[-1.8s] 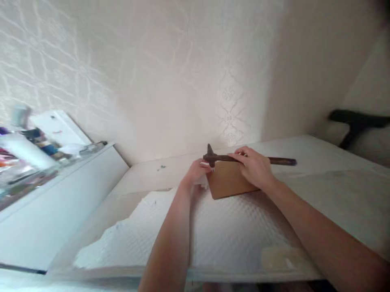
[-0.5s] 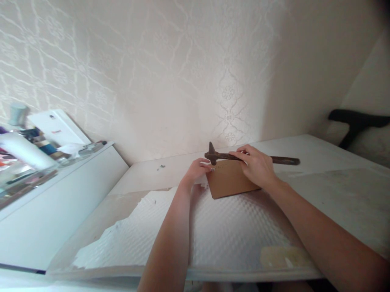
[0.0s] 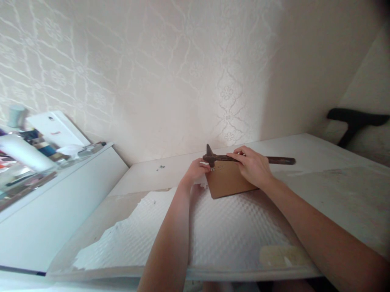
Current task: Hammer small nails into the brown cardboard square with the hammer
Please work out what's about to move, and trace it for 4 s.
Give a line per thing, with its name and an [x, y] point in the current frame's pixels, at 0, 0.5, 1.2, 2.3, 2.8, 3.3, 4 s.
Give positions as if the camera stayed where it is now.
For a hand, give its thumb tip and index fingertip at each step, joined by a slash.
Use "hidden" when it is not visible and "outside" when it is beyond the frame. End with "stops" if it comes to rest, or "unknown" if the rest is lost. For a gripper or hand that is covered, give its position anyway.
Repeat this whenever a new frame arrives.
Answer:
hammer with dark wooden handle: [243, 159] [244, 159] [266, 158] [273, 166] stops
right hand: [241, 160]/[227, 157] [241, 160]/[228, 156] [257, 154]/[254, 146] [265, 158]/[265, 152] stops

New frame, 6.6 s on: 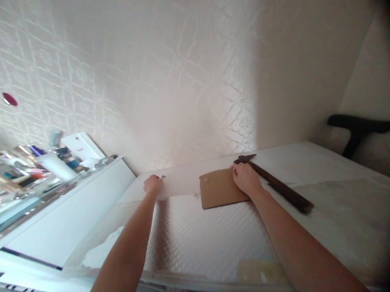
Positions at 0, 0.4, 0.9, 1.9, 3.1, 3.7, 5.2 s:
small metal nail: [160, 178] [160, 177] [205, 163] hidden hidden [209, 173] [212, 178]
left hand: [160, 179]/[159, 179] [158, 179]/[158, 177] [202, 164]/[207, 162] [208, 173]/[211, 173] [216, 167]/[217, 166] [207, 170]/[208, 169] [212, 179]/[214, 177]

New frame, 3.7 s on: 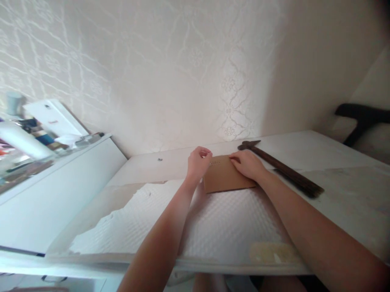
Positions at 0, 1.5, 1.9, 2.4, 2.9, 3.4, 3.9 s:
hammer with dark wooden handle: [275, 164] [275, 164] [275, 164] [279, 164] [256, 152] [250, 152] [250, 152]
left hand: [210, 155]/[210, 153] [213, 164]/[215, 162] [214, 164]/[216, 163] [212, 156]/[215, 164] [208, 152]/[213, 161] [206, 153]/[212, 160] [208, 159]/[213, 161]
right hand: [232, 159]/[229, 158] [233, 161]/[229, 159] [244, 154]/[241, 150] [265, 154]/[261, 145] [243, 149]/[235, 141] [238, 154]/[226, 148] [239, 153]/[227, 148]

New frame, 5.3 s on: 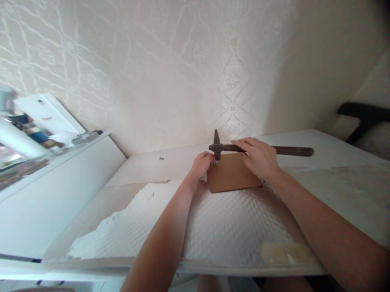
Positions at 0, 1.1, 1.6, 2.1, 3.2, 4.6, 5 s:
hammer with dark wooden handle: [258, 149] [257, 150] [258, 148] [258, 148] [255, 154] [260, 158] [258, 159]
right hand: [244, 151]/[232, 143] [243, 151]/[230, 144] [244, 150]/[231, 142] [243, 149]/[232, 142] [243, 154]/[231, 150] [241, 158]/[240, 155] [240, 159]/[239, 156]

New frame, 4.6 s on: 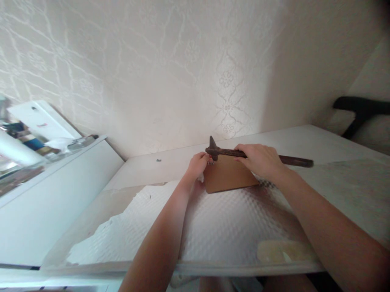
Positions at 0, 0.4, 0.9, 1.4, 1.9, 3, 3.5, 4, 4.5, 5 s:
left hand: [208, 157]/[213, 159] [208, 157]/[212, 159] [208, 157]/[213, 159] [208, 157]/[213, 159] [208, 157]/[213, 159] [208, 156]/[213, 159] [208, 157]/[213, 160] [208, 157]/[213, 160] [207, 154]/[213, 156] [201, 144]/[212, 148]

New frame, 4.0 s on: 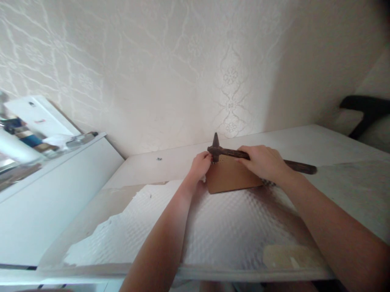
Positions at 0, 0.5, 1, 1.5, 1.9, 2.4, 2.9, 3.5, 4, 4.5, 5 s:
left hand: [210, 156]/[215, 159] [209, 153]/[214, 155] [203, 143]/[214, 147] [203, 142]/[218, 151] stops

